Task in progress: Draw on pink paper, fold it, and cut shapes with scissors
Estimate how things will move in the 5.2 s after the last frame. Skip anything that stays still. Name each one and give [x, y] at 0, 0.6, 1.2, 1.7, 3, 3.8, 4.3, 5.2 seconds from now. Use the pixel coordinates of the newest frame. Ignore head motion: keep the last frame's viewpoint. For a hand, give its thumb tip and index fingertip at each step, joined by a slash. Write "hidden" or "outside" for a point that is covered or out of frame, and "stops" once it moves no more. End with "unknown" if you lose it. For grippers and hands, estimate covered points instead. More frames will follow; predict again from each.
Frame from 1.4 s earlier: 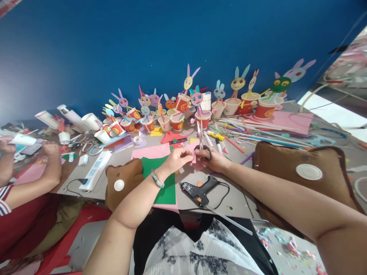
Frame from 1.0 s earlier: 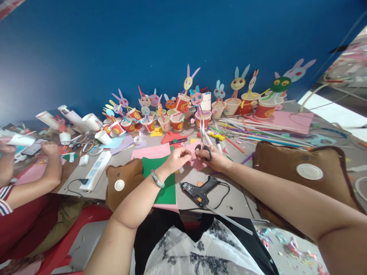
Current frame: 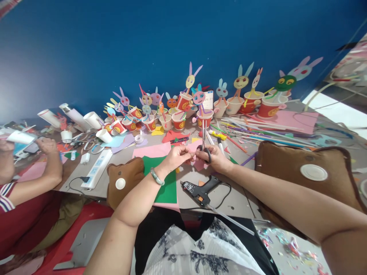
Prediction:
black-handled scissors: [204, 146] [204, 146] [204, 147] [205, 148] [198, 153] [195, 157] stops
small piece of pink paper: [193, 151] [194, 153] [194, 157] [193, 157] [188, 150] [187, 146] stops
left hand: [197, 153]/[192, 158] [198, 152]/[193, 159] [198, 156]/[193, 157] [196, 152]/[190, 155] [188, 145]/[186, 148] stops
right hand: [194, 153]/[198, 157] [193, 155]/[196, 155] [194, 157]/[197, 157] [194, 153]/[198, 155] [191, 160]/[194, 160] [188, 163]/[194, 165] [188, 163]/[196, 166] [188, 162]/[197, 167]

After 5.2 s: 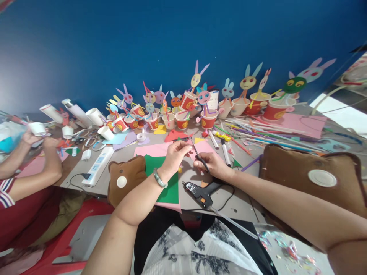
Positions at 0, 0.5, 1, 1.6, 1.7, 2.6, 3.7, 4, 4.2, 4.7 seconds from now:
black-handled scissors: [198, 157] [198, 156] [197, 155] [198, 155] [198, 155] [198, 154] [202, 150] [203, 151] [199, 154] [199, 155]
right hand: [192, 163]/[200, 167] [192, 162]/[200, 169] [192, 162]/[201, 170] [192, 161]/[202, 169] [192, 161]/[202, 168] [192, 160]/[203, 168] [194, 155]/[206, 162] [194, 155]/[203, 162] [193, 162]/[200, 166] [193, 163]/[200, 167]

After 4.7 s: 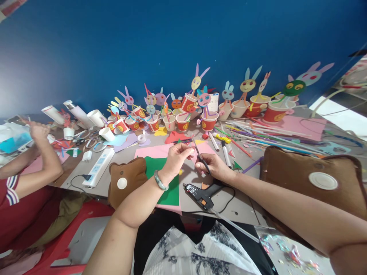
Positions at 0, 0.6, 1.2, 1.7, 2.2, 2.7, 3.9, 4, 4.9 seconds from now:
black-handled scissors: [200, 157] [200, 157] [200, 158] [213, 145] [214, 154] [210, 157] [209, 148] stops
small piece of pink paper: [194, 150] [194, 151] [195, 151] [199, 155] [204, 174] [201, 176] [201, 159] stops
left hand: [195, 148]/[190, 152] [196, 149]/[191, 152] [197, 149]/[191, 153] [203, 156]/[199, 158] [206, 175]/[202, 177] [205, 175]/[200, 176] [204, 160]/[199, 162] [204, 160]/[198, 161] [200, 154]/[197, 154]
right hand: [193, 164]/[201, 168] [193, 162]/[201, 169] [193, 163]/[201, 169] [202, 148]/[206, 158] [210, 171]/[207, 172] [206, 172]/[203, 172] [199, 155]/[202, 158] [199, 155]/[202, 159] [197, 155]/[204, 162]

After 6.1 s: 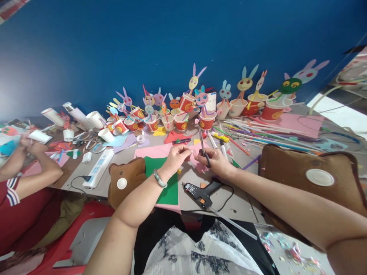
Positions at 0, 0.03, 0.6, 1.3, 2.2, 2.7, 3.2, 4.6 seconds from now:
left hand: [194, 149]/[191, 155] [194, 149]/[191, 154] [198, 151]/[194, 156] [196, 149]/[191, 153] [201, 156]/[194, 158] stops

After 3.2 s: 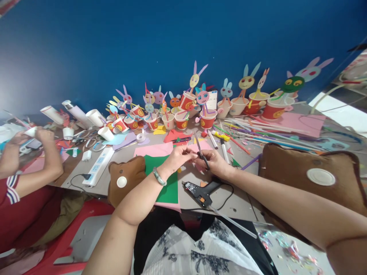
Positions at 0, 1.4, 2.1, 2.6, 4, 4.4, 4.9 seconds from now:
left hand: [200, 155]/[196, 154] [201, 154]/[195, 154] [196, 147]/[192, 154] [197, 147]/[192, 155] [202, 153]/[195, 155] [199, 149]/[193, 157] [196, 152]/[194, 158]

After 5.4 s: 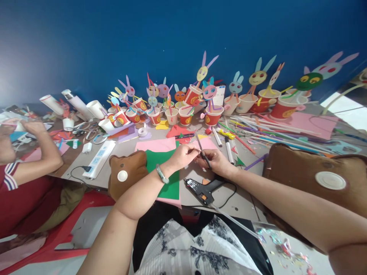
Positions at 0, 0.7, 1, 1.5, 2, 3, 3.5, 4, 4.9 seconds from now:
left hand: [199, 151]/[198, 157] [199, 151]/[199, 157] [199, 151]/[199, 157] [199, 150]/[198, 156] [199, 151]/[197, 157] [199, 151]/[197, 157] [199, 151]/[198, 156] [200, 150]/[197, 157] [199, 143]/[195, 148]

